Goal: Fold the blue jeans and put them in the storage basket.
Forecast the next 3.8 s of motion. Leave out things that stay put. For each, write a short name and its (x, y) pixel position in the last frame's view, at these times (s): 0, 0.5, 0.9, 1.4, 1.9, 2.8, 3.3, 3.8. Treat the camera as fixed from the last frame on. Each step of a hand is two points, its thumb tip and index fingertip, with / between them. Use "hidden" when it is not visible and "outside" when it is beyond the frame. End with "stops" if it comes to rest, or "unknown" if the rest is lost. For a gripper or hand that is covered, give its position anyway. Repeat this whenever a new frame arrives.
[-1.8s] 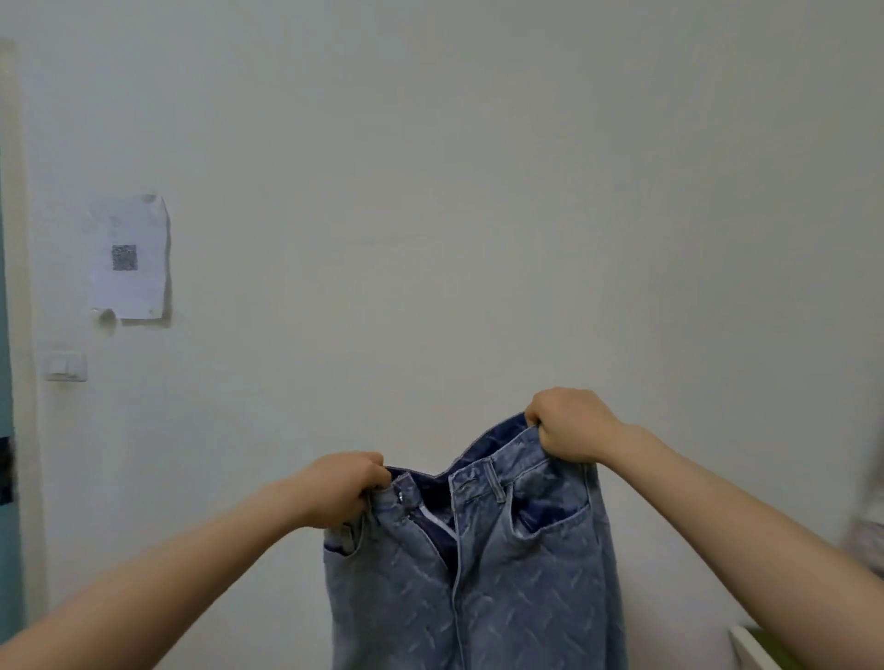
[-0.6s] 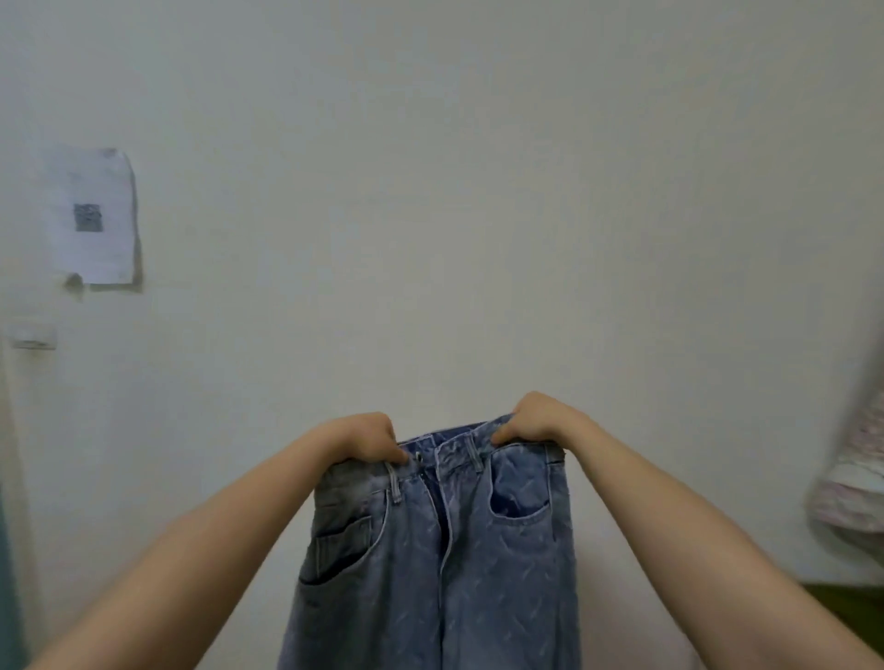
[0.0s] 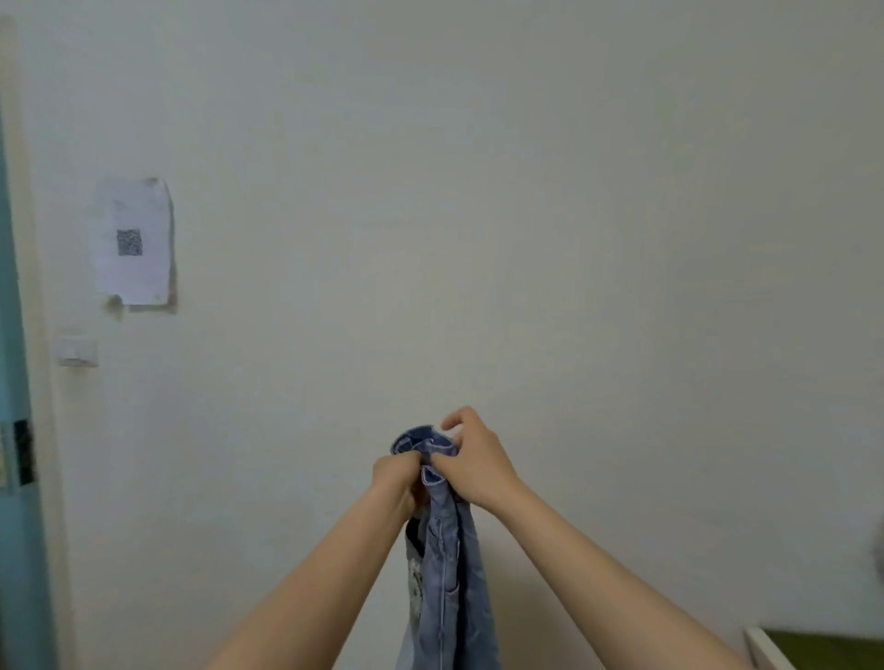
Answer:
blue denim jeans: (446, 566) (454, 560) (476, 517) (486, 510) (488, 529) (508, 603) (497, 615) (467, 620)
left hand: (428, 469)/(425, 463) (430, 437)/(428, 430) (402, 385)/(382, 396) (462, 437)/(463, 448) (485, 413)/(499, 444) (490, 563)/(483, 454) (466, 553)/(476, 534) (467, 549)/(466, 544)
right hand: (434, 454)/(438, 435) (443, 451)/(448, 431) (493, 404)/(489, 384) (513, 402)/(513, 393) (494, 510)/(485, 411) (488, 515)/(482, 505) (500, 590)/(479, 472) (495, 563)/(473, 499)

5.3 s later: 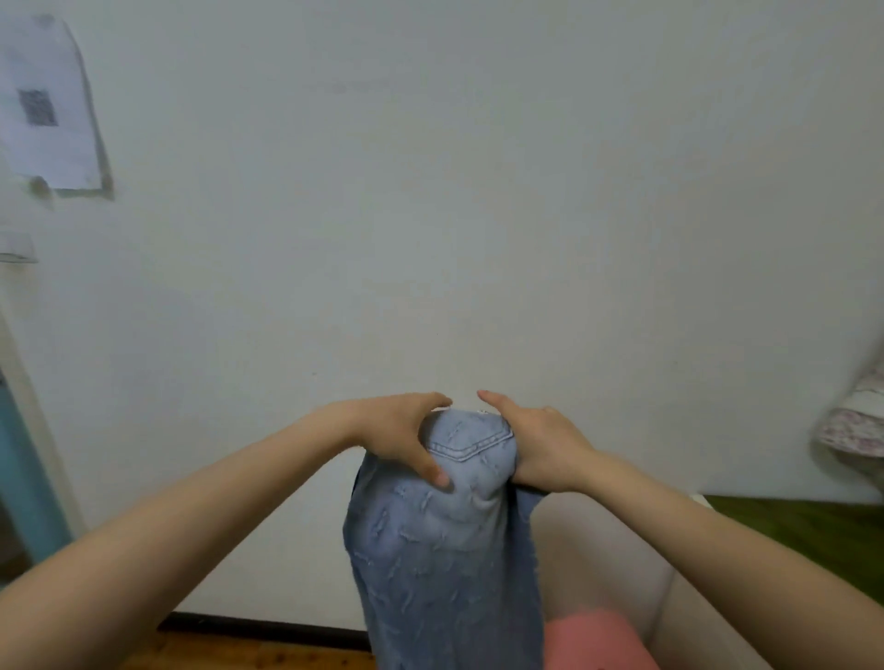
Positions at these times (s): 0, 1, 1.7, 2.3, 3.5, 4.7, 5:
blue denim jeans: (445, 546) (466, 542) (480, 527) (465, 521) (471, 519) (480, 526) (492, 507)
left hand: (448, 488)/(449, 402) (429, 489)/(450, 447) (478, 489)/(468, 371) (423, 447)/(449, 394) (409, 479)/(446, 410) (404, 519)/(460, 416) (421, 498)/(451, 423)
right hand: (498, 458)/(477, 384) (476, 518)/(477, 399) (488, 448)/(481, 388) (489, 455)/(479, 441) (489, 459)/(461, 443) (511, 471)/(492, 441) (499, 460)/(477, 457)

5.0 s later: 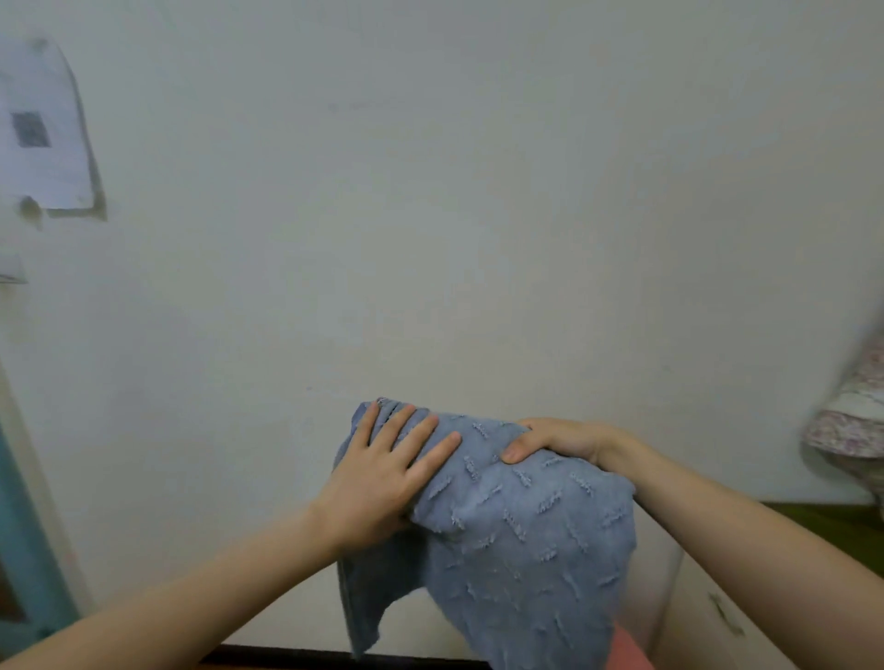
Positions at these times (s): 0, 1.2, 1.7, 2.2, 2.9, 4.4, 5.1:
blue denim jeans: (490, 518) (493, 534) (497, 502) (510, 497) (534, 537) (489, 485) (486, 541)
left hand: (420, 511)/(448, 435) (470, 520)/(467, 412) (418, 482)/(449, 404) (453, 505)/(480, 416) (482, 533)/(519, 406) (343, 463)/(425, 466) unknown
right hand: (496, 470)/(474, 468) (523, 487)/(510, 455) (514, 464)/(495, 447) (524, 467)/(497, 449) (551, 472)/(517, 470) (537, 500)/(516, 455) unknown

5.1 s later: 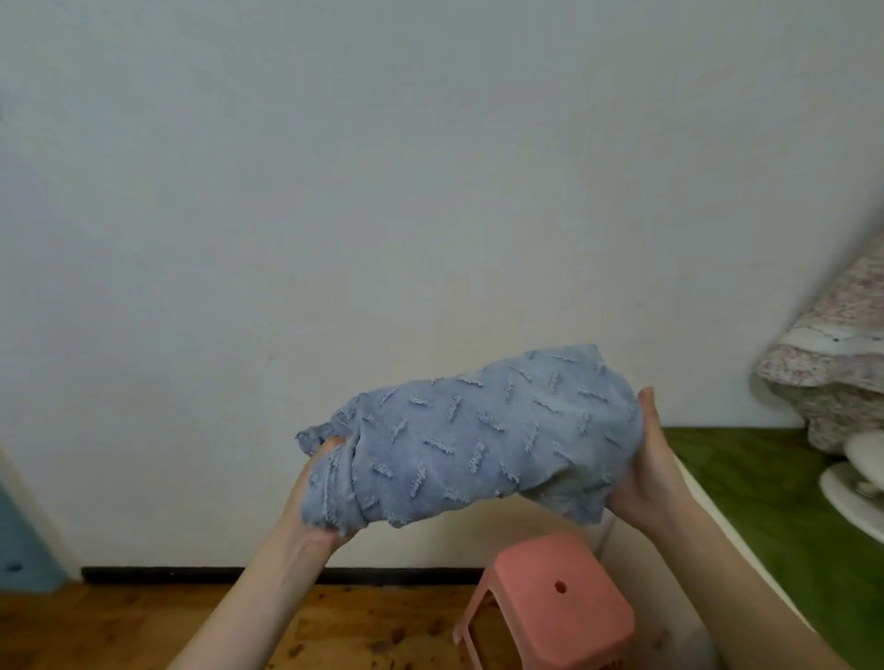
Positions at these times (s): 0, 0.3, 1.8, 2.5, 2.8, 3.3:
blue denim jeans: (462, 473) (461, 496) outside outside outside outside

